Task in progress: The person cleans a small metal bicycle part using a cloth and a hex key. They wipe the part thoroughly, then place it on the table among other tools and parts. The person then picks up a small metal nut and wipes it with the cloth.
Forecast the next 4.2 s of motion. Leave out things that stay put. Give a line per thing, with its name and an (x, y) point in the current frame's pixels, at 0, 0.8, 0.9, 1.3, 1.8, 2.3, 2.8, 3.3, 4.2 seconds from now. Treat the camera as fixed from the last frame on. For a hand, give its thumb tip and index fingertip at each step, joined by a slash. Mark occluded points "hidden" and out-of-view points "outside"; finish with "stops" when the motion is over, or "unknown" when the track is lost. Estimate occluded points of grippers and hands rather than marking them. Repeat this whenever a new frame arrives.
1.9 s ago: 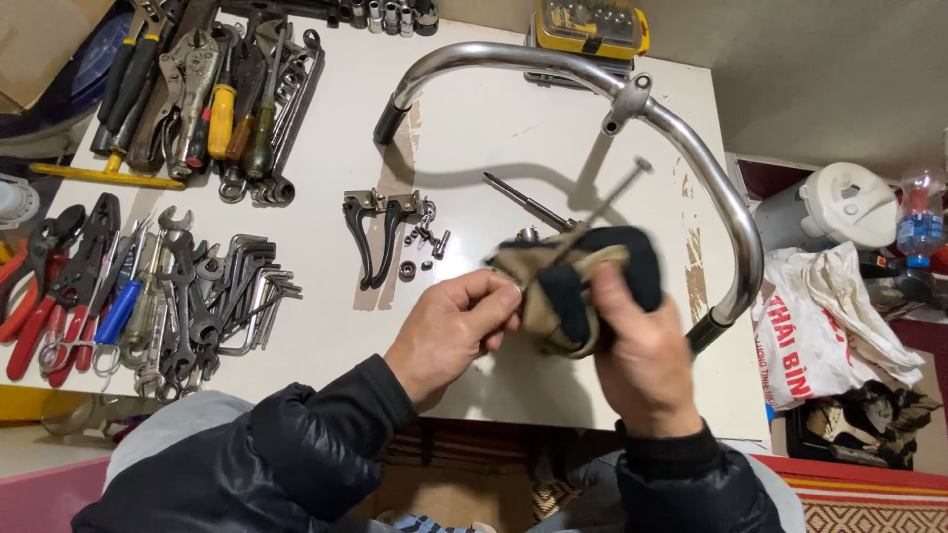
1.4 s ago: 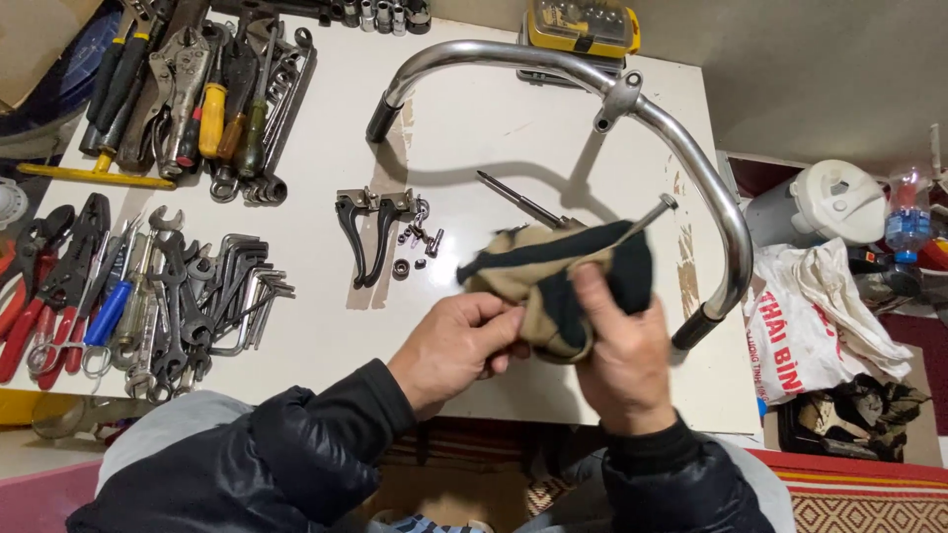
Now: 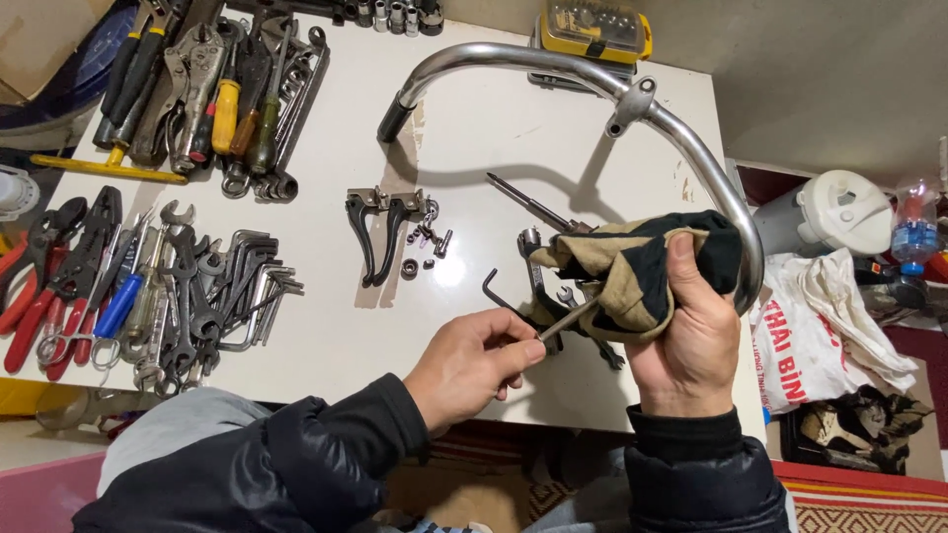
tan and black cloth: (637, 272) (627, 277) (612, 281) (565, 304) (624, 277) (573, 296) (595, 287) (656, 279) (590, 297)
long thin metal bolt: (610, 290) (612, 283) (609, 279) (604, 254) (616, 274) (621, 248) (625, 257) (608, 249) (609, 267)
left hand: (540, 348)/(536, 347) (533, 333)/(541, 349) (536, 325)/(544, 343) (542, 330)/(545, 325) (532, 331)/(537, 334) (523, 317)/(531, 332) (526, 323)/(533, 330) (515, 309)/(526, 322) (525, 326)/(514, 314)
right hand: (678, 235)/(673, 223) (659, 236)/(656, 230) (632, 241)/(634, 236) (561, 266)/(560, 278) (655, 233)/(645, 238) (583, 269)/(583, 266) (600, 247)/(601, 237) (717, 233)/(692, 220) (578, 267)/(587, 271)

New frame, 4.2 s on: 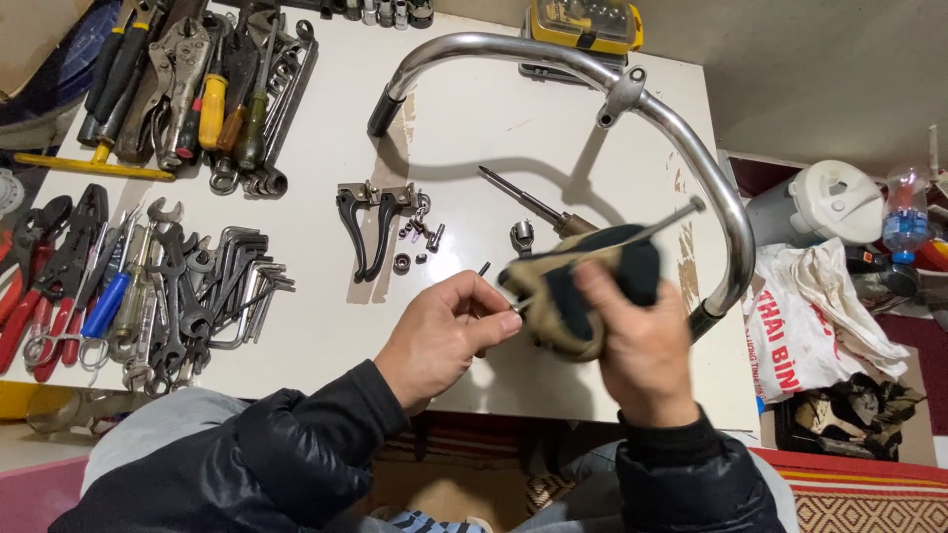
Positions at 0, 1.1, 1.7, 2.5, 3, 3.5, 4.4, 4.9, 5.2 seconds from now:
tan and black cloth: (581, 287) (650, 301) (645, 298) (650, 326) (664, 311) (648, 346) (580, 380) (576, 366) (603, 342)
long thin metal bolt: (600, 258) (573, 304) (575, 313) (577, 318) (580, 326) (573, 330) (501, 205) (454, 201) (462, 178)
left hand: (517, 319)/(505, 307) (478, 333)/(473, 346) (487, 348)/(484, 367) (488, 336)/(484, 340) (496, 357)/(498, 383) (481, 337)/(481, 336) (570, 341)/(577, 326) (527, 299)/(525, 295) (504, 283)/(509, 277)
right hand: (568, 257)/(577, 261) (658, 257)/(642, 259) (665, 255)/(655, 260) (657, 278)/(651, 280) (677, 281)/(669, 281) (637, 321)/(636, 315) (566, 358)/(554, 330) (567, 352)/(550, 303) (614, 308)/(609, 282)

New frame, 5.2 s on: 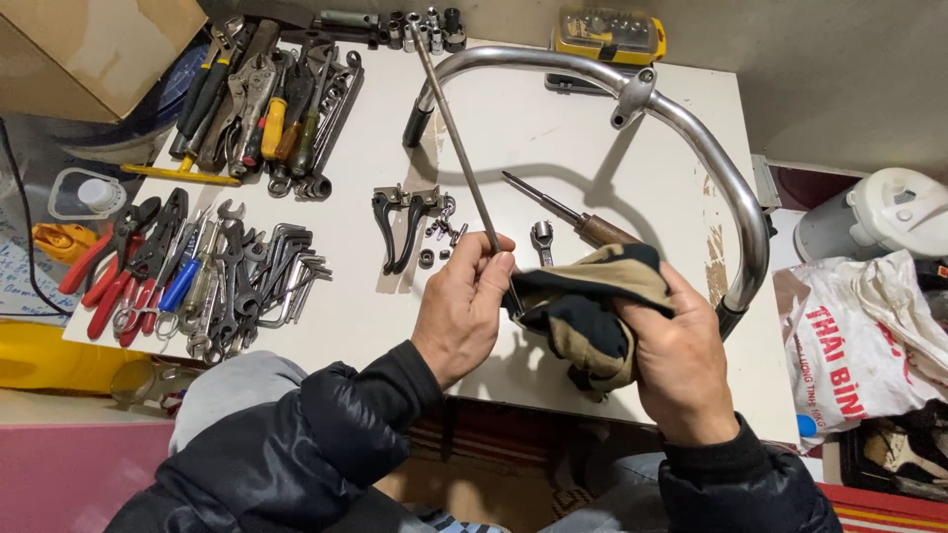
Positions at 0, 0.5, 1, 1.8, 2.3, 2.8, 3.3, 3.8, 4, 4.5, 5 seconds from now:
tan and black cloth: (592, 314) (612, 301) (627, 287) (581, 307) (633, 285) (682, 262) (590, 298) (654, 276) (657, 277) (640, 283) (639, 285)
long thin metal bolt: (464, 163) (499, 177) (679, 241) (661, 233) (671, 255) (662, 273) (617, 268) (605, 321) (607, 317) (599, 317) (593, 325)
left hand: (500, 257)/(509, 255) (498, 258)/(511, 254) (549, 329)/(557, 330) (550, 327)/(549, 334) (545, 330)/(547, 342) (535, 352)/(546, 347) (555, 339)/(561, 357) (541, 381)/(555, 388) (554, 367)/(549, 375) (550, 374)/(539, 379) (552, 377)/(544, 393)
right hand: (603, 281)/(598, 257) (649, 259)/(632, 247) (618, 267)/(616, 245) (594, 282)/(600, 253) (630, 280)/(631, 259) (681, 233)/(687, 211) (573, 289)/(576, 264) (668, 255)/(664, 235) (664, 256)/(663, 236) (656, 263)/(652, 245) (654, 263)/(646, 250)

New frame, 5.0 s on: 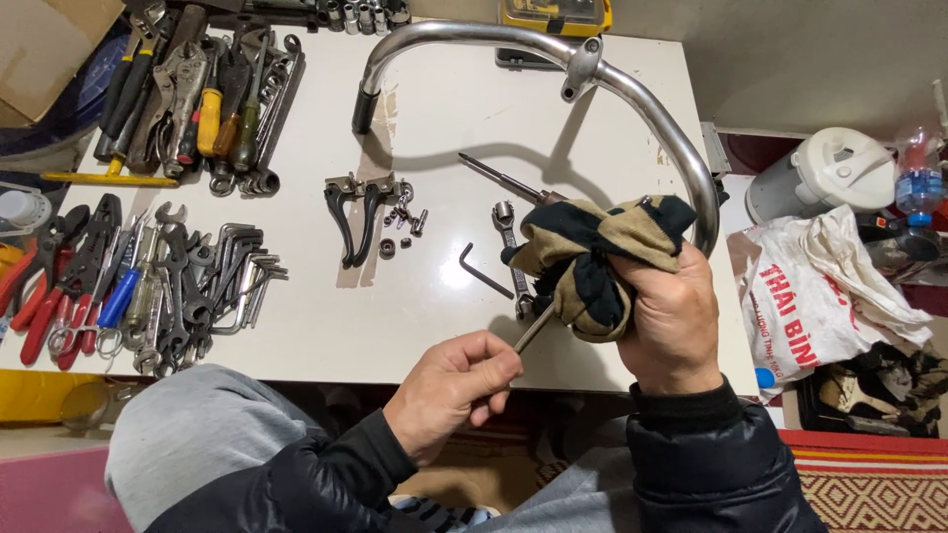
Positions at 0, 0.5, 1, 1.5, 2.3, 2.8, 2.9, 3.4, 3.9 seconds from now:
tan and black cloth: (595, 259) (596, 261) (599, 262) (595, 263) (606, 257) (605, 261) (604, 264) (641, 259) (640, 264)
long thin metal bolt: (555, 303) (553, 309) (553, 310) (551, 312) (540, 318) (538, 338) (536, 349) (485, 291) (440, 253)
left hand: (519, 360)/(512, 376) (506, 348)/(518, 377) (518, 362)/(517, 354) (514, 363)/(510, 360) (514, 362)/(504, 367) (524, 380)/(516, 381) (527, 385)/(527, 393) (478, 317)/(491, 319) (440, 268)/(442, 277)
right hand: (608, 236)/(600, 223) (611, 236)/(605, 228) (607, 235)/(604, 225) (603, 234)/(593, 224) (635, 227)/(623, 210) (609, 238)/(606, 219) (599, 241)/(591, 222) (656, 220)/(653, 205) (649, 224)/(645, 215)

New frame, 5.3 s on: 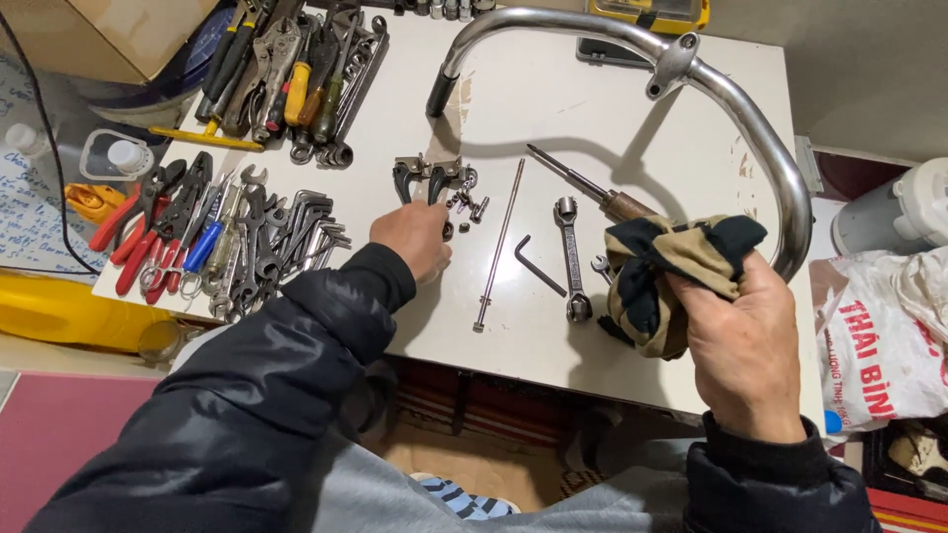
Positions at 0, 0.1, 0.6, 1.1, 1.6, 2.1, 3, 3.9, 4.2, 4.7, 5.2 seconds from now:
tan and black cloth: (674, 277) (673, 279) (657, 278) (591, 283) (556, 297) (553, 273) (557, 285) (569, 287) (575, 278) (563, 305) (555, 272)
small round metal nut: (447, 231) (447, 231) (461, 225) (544, 243) hidden hidden hidden hidden hidden hidden hidden
left hand: (439, 244)/(434, 233) (447, 245)/(437, 234) (471, 230)/(463, 233) (537, 265)/(553, 246) (538, 265)/(553, 252) (531, 251)/(541, 230) (529, 254)/(550, 234) (544, 263)/(561, 238) (534, 252)/(543, 229) (541, 264)/(549, 246) (529, 264)/(539, 242)
right hand: (664, 255)/(667, 236) (664, 256)/(668, 237) (650, 258)/(655, 239) (573, 283)/(574, 234) (553, 271)/(556, 253) (554, 251)/(549, 218) (560, 261)/(550, 232) (572, 258)/(570, 228) (597, 235)/(592, 215) (564, 258)/(557, 244) (546, 255)/(551, 226)

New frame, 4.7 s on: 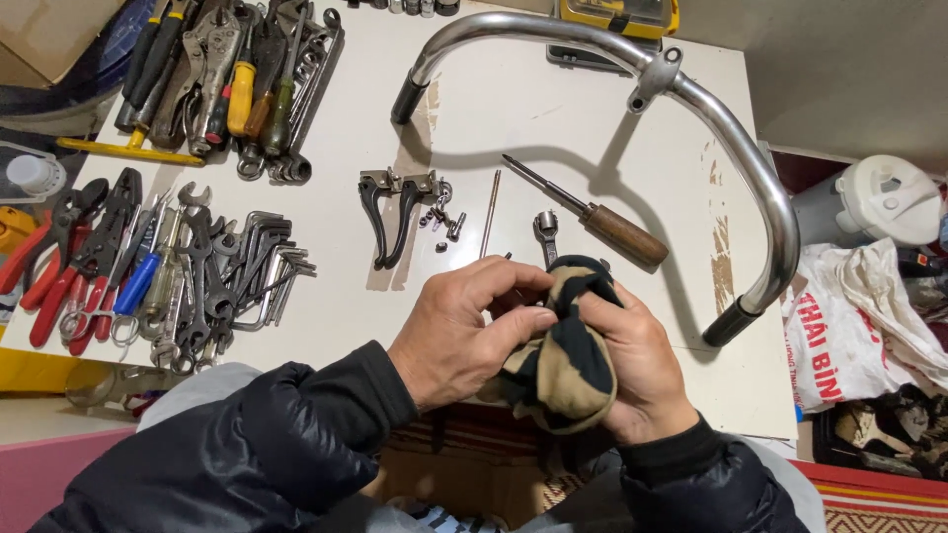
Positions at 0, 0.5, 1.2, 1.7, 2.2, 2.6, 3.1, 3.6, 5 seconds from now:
tan and black cloth: (566, 348) (560, 317) (560, 321) (567, 307) (581, 303) (575, 294) (577, 313) (571, 322) (570, 311)
small round metal nut: hidden hidden hidden hidden (552, 290) (556, 300) (562, 292) (557, 279) (532, 242)
left hand: (548, 313)/(554, 291) (532, 310)/(540, 284) (539, 311)/(539, 285) (540, 307)/(545, 274) (549, 311)/(554, 275) (551, 324)/(555, 290) (557, 314)/(563, 289) (553, 295)/(562, 275) (522, 258)/(538, 242)
right hand: (564, 297)/(556, 281) (550, 301)/(551, 265) (557, 307)/(551, 262) (555, 302)/(564, 253) (579, 296)/(580, 244) (565, 308)/(561, 241) (594, 340)/(569, 258) (626, 350)/(586, 263) (626, 312)/(619, 296)

